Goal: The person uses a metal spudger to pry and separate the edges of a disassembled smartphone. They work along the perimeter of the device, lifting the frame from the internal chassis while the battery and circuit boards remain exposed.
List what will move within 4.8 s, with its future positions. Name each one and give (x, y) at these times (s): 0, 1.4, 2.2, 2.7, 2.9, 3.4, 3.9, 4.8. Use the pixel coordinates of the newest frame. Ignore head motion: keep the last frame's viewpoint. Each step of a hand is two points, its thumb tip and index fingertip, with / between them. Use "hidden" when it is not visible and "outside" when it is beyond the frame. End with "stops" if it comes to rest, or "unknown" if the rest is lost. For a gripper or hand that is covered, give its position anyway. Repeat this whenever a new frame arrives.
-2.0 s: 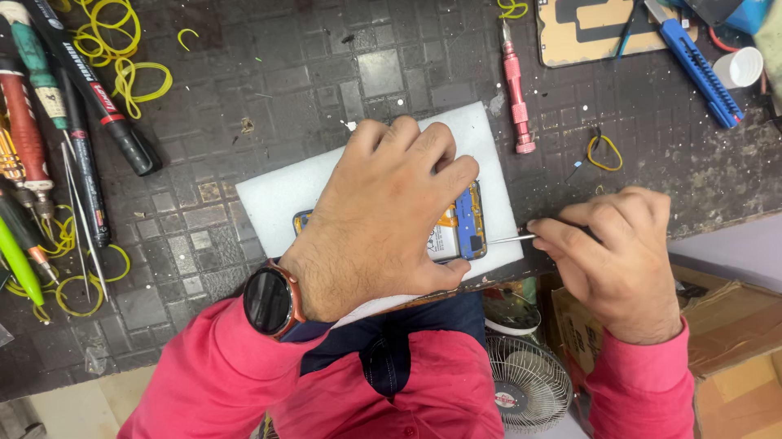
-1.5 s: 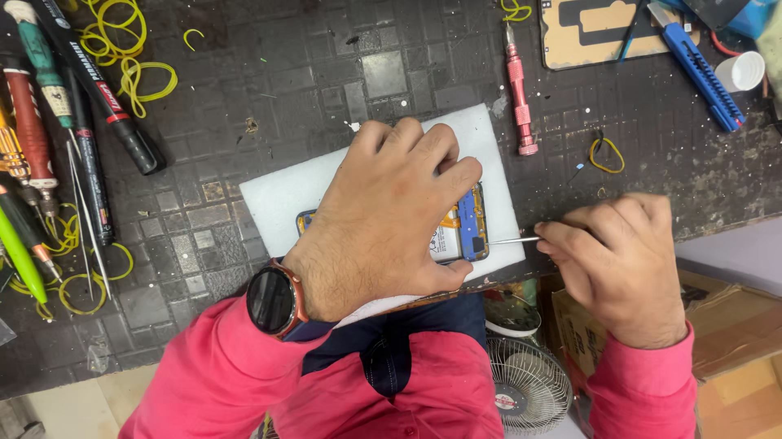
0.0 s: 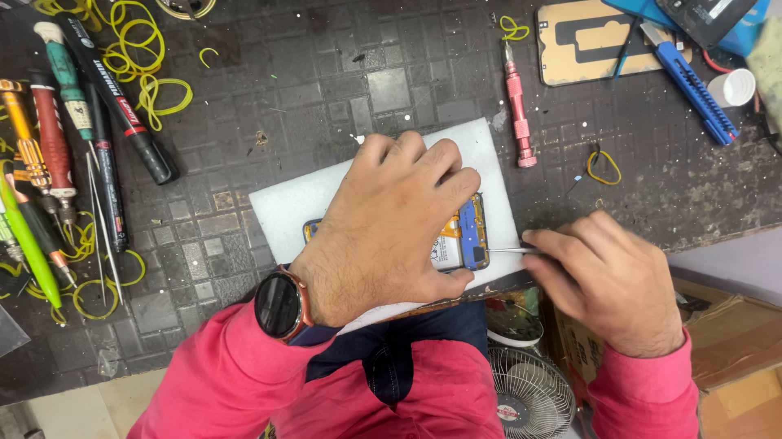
metal tweezers used as a spudger: (530, 250) (523, 248) (521, 247) (528, 249) (523, 249) (518, 234) (526, 247) (526, 249)
white foam pad: (387, 227) (387, 227) (387, 227) (387, 226) (390, 230) (389, 231) (400, 248) (392, 238)
left hand: (461, 275)/(463, 189) (461, 276)/(463, 187) (459, 275)/(460, 194) (449, 277)/(464, 202) (450, 283)/(466, 202) (382, 303)/(350, 230) (347, 292)/(319, 234) (343, 289)/(299, 201)
right hand: (527, 256)/(532, 231) (523, 256)/(529, 242) (518, 254)/(533, 237) (521, 255)/(531, 239) (528, 258)/(537, 242) (542, 246)/(526, 225) (542, 257)/(535, 239) (518, 254)/(529, 244)

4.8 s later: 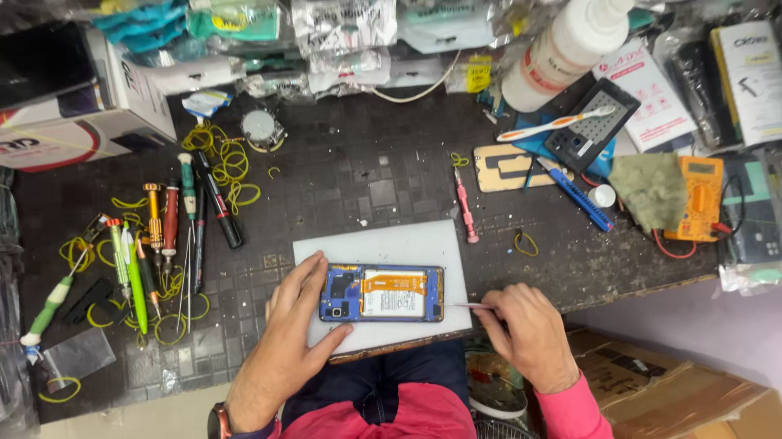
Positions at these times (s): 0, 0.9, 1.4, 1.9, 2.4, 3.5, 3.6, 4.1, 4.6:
metal tweezers used as a spudger: (486, 306) (485, 295) (487, 296) (496, 296) (491, 298) (484, 291) (485, 294) (484, 303) (465, 357)
left hand: (347, 329)/(322, 261) (345, 319)/(322, 252) (345, 320)/(323, 251) (344, 321)/(322, 252) (344, 320)/(324, 251) (343, 319)/(322, 250) (343, 319)/(323, 249) (354, 326)/(320, 258) (430, 370)/(426, 360)
right hand: (482, 311)/(488, 302) (484, 301)/(485, 285) (480, 304)/(489, 290) (479, 304)/(491, 286) (482, 299)/(492, 292) (491, 300)/(488, 284) (488, 299)/(488, 286) (489, 308)/(494, 297) (479, 362)/(464, 345)

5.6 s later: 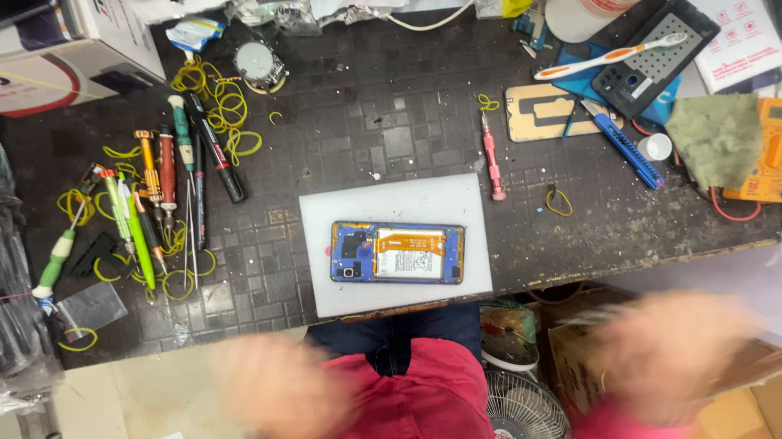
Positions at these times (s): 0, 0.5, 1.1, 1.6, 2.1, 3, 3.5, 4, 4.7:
metal tweezers used as a spudger: (604, 316) (516, 276) (591, 273) (526, 323) (515, 310) (488, 321) (483, 319) (504, 314) (519, 297)
left hand: (396, 381)/(379, 380) (349, 310)/(340, 298) (376, 315)/(365, 305) (471, 319)/(470, 269) (431, 264)/(433, 231) (424, 266)/(432, 230) (422, 264)/(430, 229) (422, 263)/(430, 228) (453, 271)/(460, 240)
right hand: (579, 324)/(598, 328) (517, 283)/(520, 265) (596, 290)/(608, 288) (484, 315)/(492, 304) (488, 289)/(512, 297) (467, 288)/(485, 306) (465, 280)/(479, 298) (477, 283)/(500, 292) (482, 278)/(500, 282)

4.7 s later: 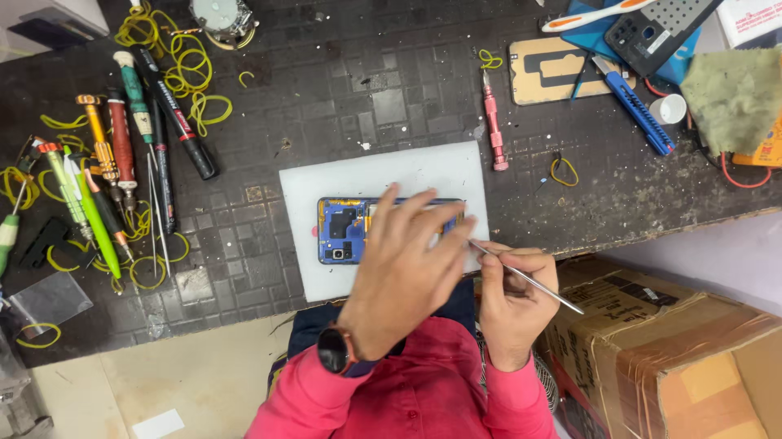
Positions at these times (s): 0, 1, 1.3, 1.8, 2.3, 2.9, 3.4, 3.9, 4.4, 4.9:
metal tweezers used as a spudger: (527, 277) (491, 240) (487, 241) (484, 239) (482, 237) stops
left hand: (460, 255)/(467, 222) (457, 253)/(457, 217) (438, 253)/(449, 221) stops
right hand: (487, 258)/(507, 261) (502, 246)/(502, 234) (494, 246)/(496, 238) (495, 244)/(494, 235) (497, 246)/(490, 234) (497, 244)/(487, 231) (495, 243)/(487, 229) (497, 240)/(489, 231) (499, 250)/(484, 231) (499, 248)/(486, 236)

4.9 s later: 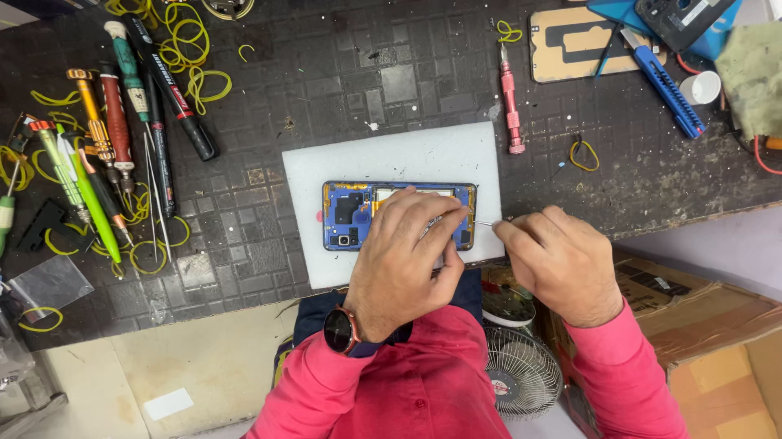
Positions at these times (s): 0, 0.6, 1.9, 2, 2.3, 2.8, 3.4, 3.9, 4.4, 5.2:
metal tweezers used as a spudger: (490, 224) (493, 221) (495, 267) (490, 272) (498, 282) (492, 293) (522, 282) (513, 285) (496, 285) (506, 287)
left hand: (449, 243)/(461, 210) (448, 244)/(459, 213) (477, 280)/(454, 276) (480, 287)/(454, 284) (499, 311)/(474, 294) (506, 308)/(481, 302) (469, 248)/(456, 185) (468, 249)/(457, 188) stops
right hand: (512, 235)/(499, 223) (510, 230)/(506, 219) (513, 271)/(517, 257) (507, 274)/(509, 259) (516, 265)/(515, 256) (487, 283)/(500, 260) (498, 253)/(523, 262) (493, 256)/(516, 270) (483, 255)/(500, 267) (487, 255)/(509, 273)

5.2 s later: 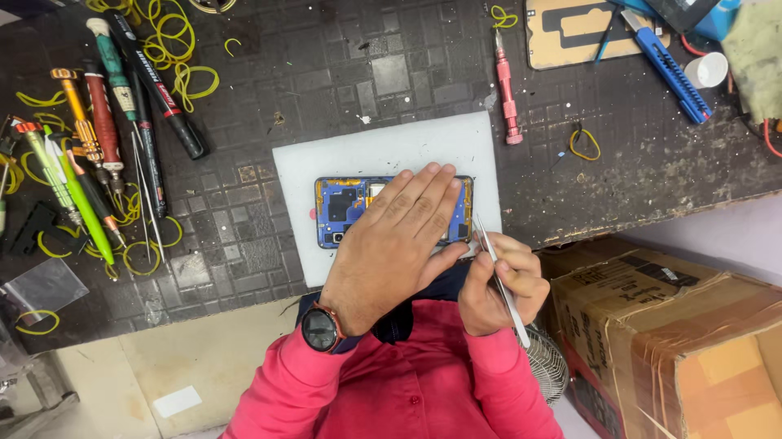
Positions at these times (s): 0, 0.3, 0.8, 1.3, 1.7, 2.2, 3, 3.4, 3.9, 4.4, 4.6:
left hand: (463, 250)/(453, 181) (462, 249)/(452, 180) (460, 248)/(453, 185) (457, 243)/(456, 183) (460, 241)/(459, 179) (454, 233)/(458, 180) (454, 233)/(457, 180) (454, 229)/(458, 178) (461, 232)/(480, 212) (448, 225)/(473, 212) (448, 225)/(473, 212)
right hand: (483, 250)/(505, 268) (476, 244)/(494, 264) (475, 243)/(487, 260) (472, 236)/(484, 250) (473, 227)/(483, 247) (477, 232)/(498, 255) (474, 222)/(485, 248) (475, 220)/(492, 245) (470, 231)/(487, 238) (493, 288)/(513, 276) (483, 279)/(507, 256)

